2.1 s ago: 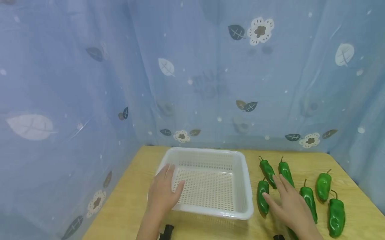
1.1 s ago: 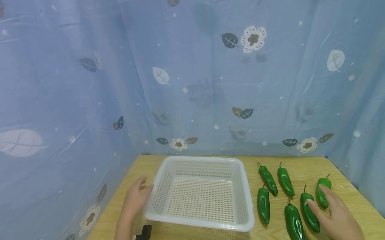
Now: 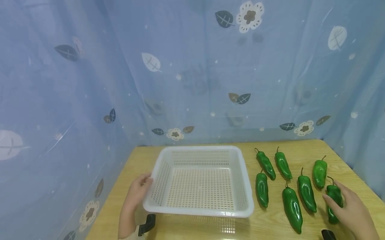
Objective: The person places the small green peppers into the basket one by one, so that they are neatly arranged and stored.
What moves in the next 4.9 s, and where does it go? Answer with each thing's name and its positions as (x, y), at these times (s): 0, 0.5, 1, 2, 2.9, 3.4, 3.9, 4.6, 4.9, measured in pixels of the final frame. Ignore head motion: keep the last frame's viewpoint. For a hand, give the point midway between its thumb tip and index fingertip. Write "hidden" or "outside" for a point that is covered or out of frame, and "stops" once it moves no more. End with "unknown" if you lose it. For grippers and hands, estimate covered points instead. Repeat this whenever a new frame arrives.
dark green pepper: (334, 202) (334, 202) (334, 201) (334, 201) (337, 203) (337, 201) (338, 199) (318, 187) (311, 182)
right hand: (334, 188) (331, 188) (332, 188) (331, 190) (336, 191) (339, 189) (340, 185) (318, 173) (310, 168)

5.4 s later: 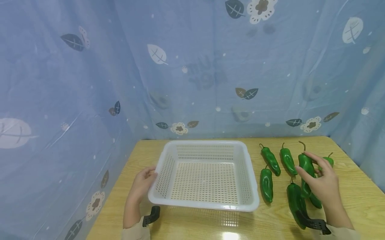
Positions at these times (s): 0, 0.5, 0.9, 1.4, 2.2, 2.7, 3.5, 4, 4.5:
dark green pepper: (307, 173) (292, 166) (279, 162) (262, 154) (231, 151) (216, 153) (194, 161) (183, 166) (180, 170)
right hand: (303, 159) (288, 155) (274, 149) (256, 143) (223, 140) (208, 142) (187, 151) (176, 158) (173, 162)

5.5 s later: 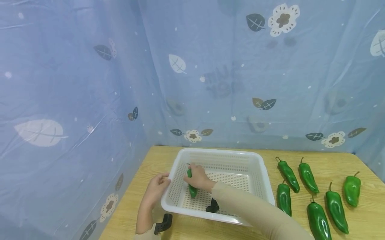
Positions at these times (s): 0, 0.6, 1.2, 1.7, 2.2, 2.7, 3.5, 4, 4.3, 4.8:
dark green pepper: (191, 182) (188, 187) stops
right hand: (187, 173) (185, 176) (184, 176) (187, 171) (194, 162) (199, 154) (228, 136) (267, 130) (284, 135) (310, 145)

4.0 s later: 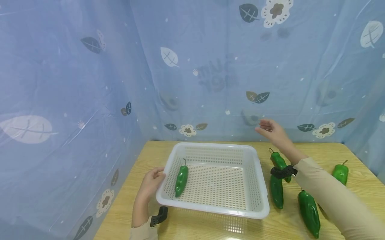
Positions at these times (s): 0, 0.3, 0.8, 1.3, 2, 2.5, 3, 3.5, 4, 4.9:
right hand: (260, 124) (277, 128) (302, 138) (323, 147) (344, 156) (346, 161) (340, 162) (338, 162) (335, 164) (333, 158)

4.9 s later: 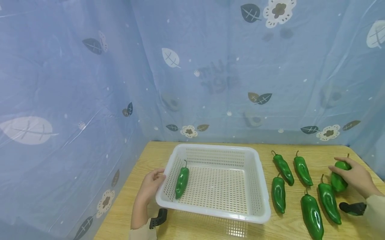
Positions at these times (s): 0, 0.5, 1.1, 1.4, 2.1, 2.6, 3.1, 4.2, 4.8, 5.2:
lighter green pepper: (340, 176) (336, 168) (320, 157) (310, 154) (287, 153) (263, 152) (242, 152) (210, 161) (202, 166) (198, 170)
right hand: (338, 161) (334, 153) (316, 141) (306, 138) (282, 139) (257, 136) (235, 138) (202, 150) (194, 156) (191, 161)

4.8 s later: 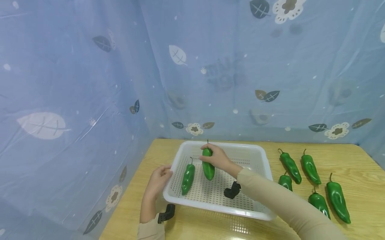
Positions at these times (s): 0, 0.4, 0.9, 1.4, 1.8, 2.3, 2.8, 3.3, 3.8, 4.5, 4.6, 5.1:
lighter green pepper: (208, 164) (205, 168) (202, 173) (201, 177) (199, 178) stops
right hand: (201, 154) (198, 159) (196, 166) (195, 170) (195, 171) (193, 170) (193, 172) (192, 170) (192, 170) (202, 159) (204, 156) (211, 148)

